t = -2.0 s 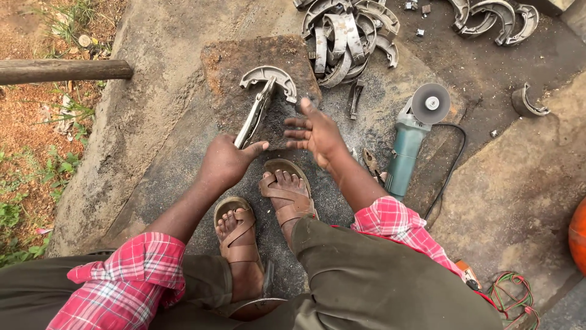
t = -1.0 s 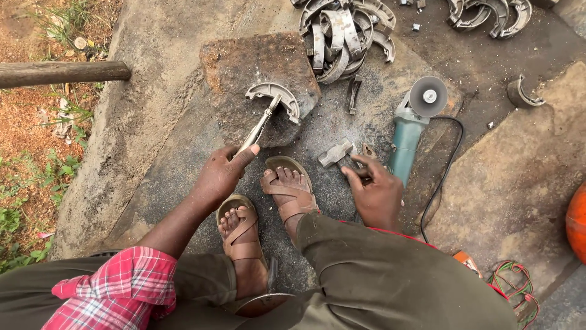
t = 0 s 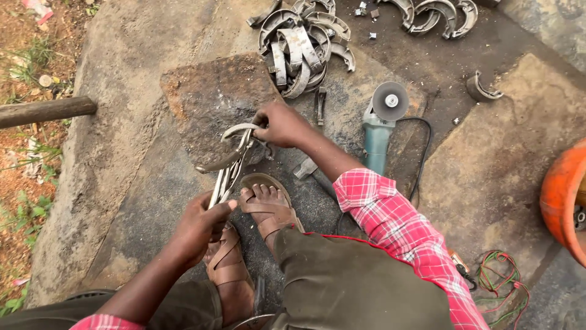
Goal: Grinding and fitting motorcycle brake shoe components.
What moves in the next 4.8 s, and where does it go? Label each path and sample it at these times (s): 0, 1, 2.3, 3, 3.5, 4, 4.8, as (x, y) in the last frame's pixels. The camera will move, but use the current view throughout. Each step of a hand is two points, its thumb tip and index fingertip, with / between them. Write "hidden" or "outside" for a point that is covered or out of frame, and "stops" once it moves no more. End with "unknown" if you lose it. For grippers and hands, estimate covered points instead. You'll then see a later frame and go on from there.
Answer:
silver locking pliers: (231, 170) (242, 155) (222, 134) (296, 156) (261, 159) (256, 162) (255, 164)
curved metal brake shoe: (244, 131) (399, 52) stops
curved metal brake shoe with dark lining: hidden hidden (208, 186) (201, 194) (216, 125) (226, 134) (229, 133)
left hand: (233, 207)/(228, 208) (244, 197)/(238, 184) (218, 186)/(225, 192) (222, 207)/(215, 204) (214, 150)/(203, 121) (219, 157)/(216, 125) (219, 159)/(218, 126)
right hand: (257, 135)/(259, 127) (318, 146)/(321, 139) (253, 176)/(249, 178) (293, 151)/(277, 141) (276, 199)/(259, 178) (274, 199)/(257, 181) (271, 200)/(255, 185)

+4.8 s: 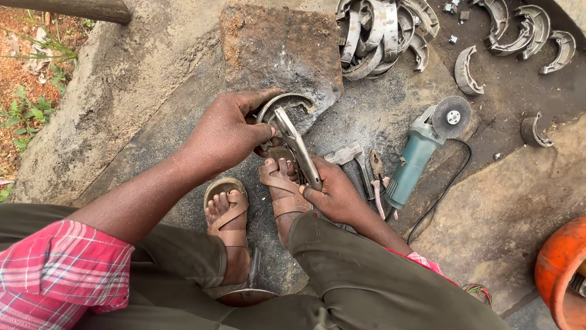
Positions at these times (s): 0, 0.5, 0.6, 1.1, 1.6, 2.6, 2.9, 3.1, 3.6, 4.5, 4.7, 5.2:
silver locking pliers: (298, 147) (291, 145) (292, 145) (327, 125) (280, 90) (278, 92) (278, 92) (278, 92) (278, 92) (289, 82) (295, 77) (296, 78)
curved metal brake shoe with dark lining: (279, 103) (276, 103) (278, 103) (342, 64) (315, 57) (323, 52) (323, 52) (323, 52) (323, 52) (336, 55) (340, 48) (343, 47)
teal angle grinder: (421, 148) (421, 148) (421, 148) (421, 148) (421, 148) (476, 139) (435, 146) (430, 140) (437, 146) (403, 121) (403, 118) (406, 113)
left hand: (272, 133)/(278, 94) (271, 132)/(279, 94) (272, 131)/(280, 92) (300, 208)/(284, 153) (246, 133)/(247, 115) (412, 229)/(415, 158) (399, 217)/(414, 203) (409, 215)/(397, 184) (401, 219)/(387, 176) (273, 100)/(253, 61) (277, 99)/(254, 61) (283, 100)/(259, 60)
right hand: (307, 192)/(292, 170) (281, 184)/(286, 166) (281, 182)/(287, 167) (304, 142)/(304, 140) (344, 157)/(361, 124) (425, 171)/(439, 156) (474, 163)/(427, 138) (465, 158)/(423, 139) (433, 173)/(412, 160) (379, 160)/(391, 140) (377, 158)/(390, 138) (378, 154)/(389, 134)

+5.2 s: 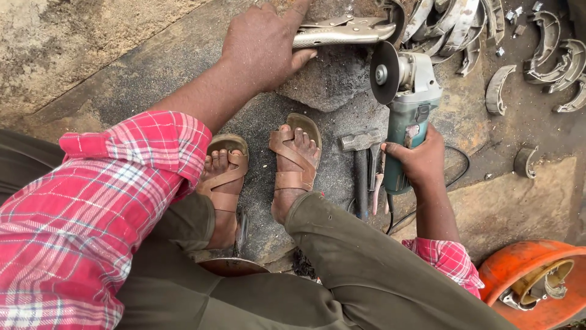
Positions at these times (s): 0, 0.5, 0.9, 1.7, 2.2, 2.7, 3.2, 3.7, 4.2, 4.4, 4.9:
teal angle grinder: (410, 112) (411, 111) (413, 110) (411, 111) (410, 109) (408, 109) (409, 107) (410, 105) (411, 103) (411, 102) (418, 100)
left hand: (310, 53)/outside (324, 48)/(299, 2) (325, 47)/(297, 7) (326, 47)/(298, 9) (325, 47)/(293, 17) (323, 45)/(294, 14) (322, 45)/(294, 13) (321, 44)/(292, 13) (322, 44)/(297, 13) (322, 44)/(296, 13) (326, 46)/(296, 1)
right hand: (383, 146)/(399, 129) (383, 146)/(400, 130) (384, 146)/(402, 129) (384, 145)/(403, 130) (382, 142)/(401, 129) (382, 141)/(401, 127) (382, 139)/(402, 125) (383, 137)/(403, 123) (384, 135)/(404, 120) (385, 135)/(404, 120) (394, 134)/(412, 119)

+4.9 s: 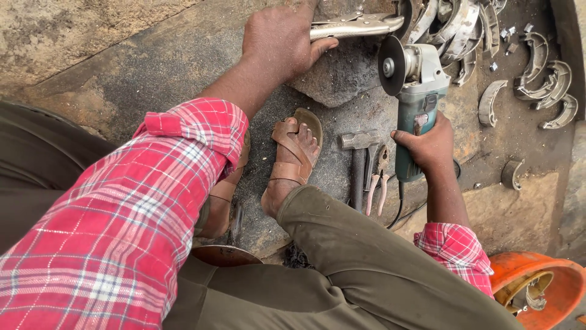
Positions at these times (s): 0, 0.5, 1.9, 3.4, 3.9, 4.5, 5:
left hand: (336, 44)/outside (335, 42)/(305, 6) (335, 46)/outside (336, 47)/outside (337, 47)/outside (333, 47)/outside (334, 45)/outside
right hand: (394, 135)/(412, 122) (393, 136)/(411, 122) (389, 139)/(406, 126) (390, 139)/(408, 128) (390, 139)/(408, 127) (386, 140)/(404, 127) (384, 141)/(401, 126)

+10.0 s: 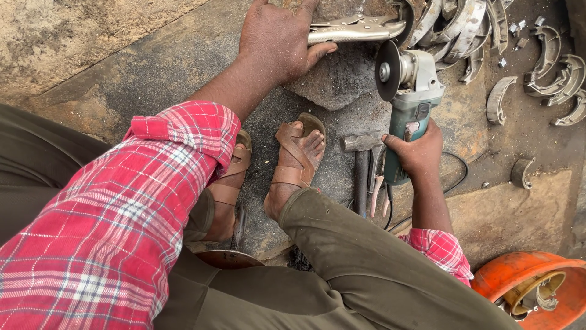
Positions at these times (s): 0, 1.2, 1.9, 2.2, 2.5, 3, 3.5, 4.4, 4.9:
silver locking pliers: (349, 30) (348, 31) (347, 22) (346, 21) (346, 22) (354, 25) (316, 61) (277, 144) (321, 93)
curved metal brake shoe with dark lining: (407, 18) (404, 22) (394, 15) (388, 12) (385, 11) (391, 6) (356, 41) outside (580, 132)
teal angle grinder: (412, 107) (406, 105) (427, 131) (428, 132) (416, 127) (434, 138) (478, 155) stops
left hand: (330, 48)/outside (327, 47)/outside (330, 41)/outside (326, 51)/outside (323, 50)/outside (318, 55)/outside (282, 102)/(262, 93) (238, 174)/(232, 165) (297, 153)/(286, 144)
right hand: (385, 138)/(404, 124) (379, 132)/(399, 117) (447, 144)/(409, 135) (413, 144)/(406, 136) (400, 142)/(406, 139) (417, 161)/(431, 163) (417, 85)/(418, 73) outside (328, 147)/(319, 105)

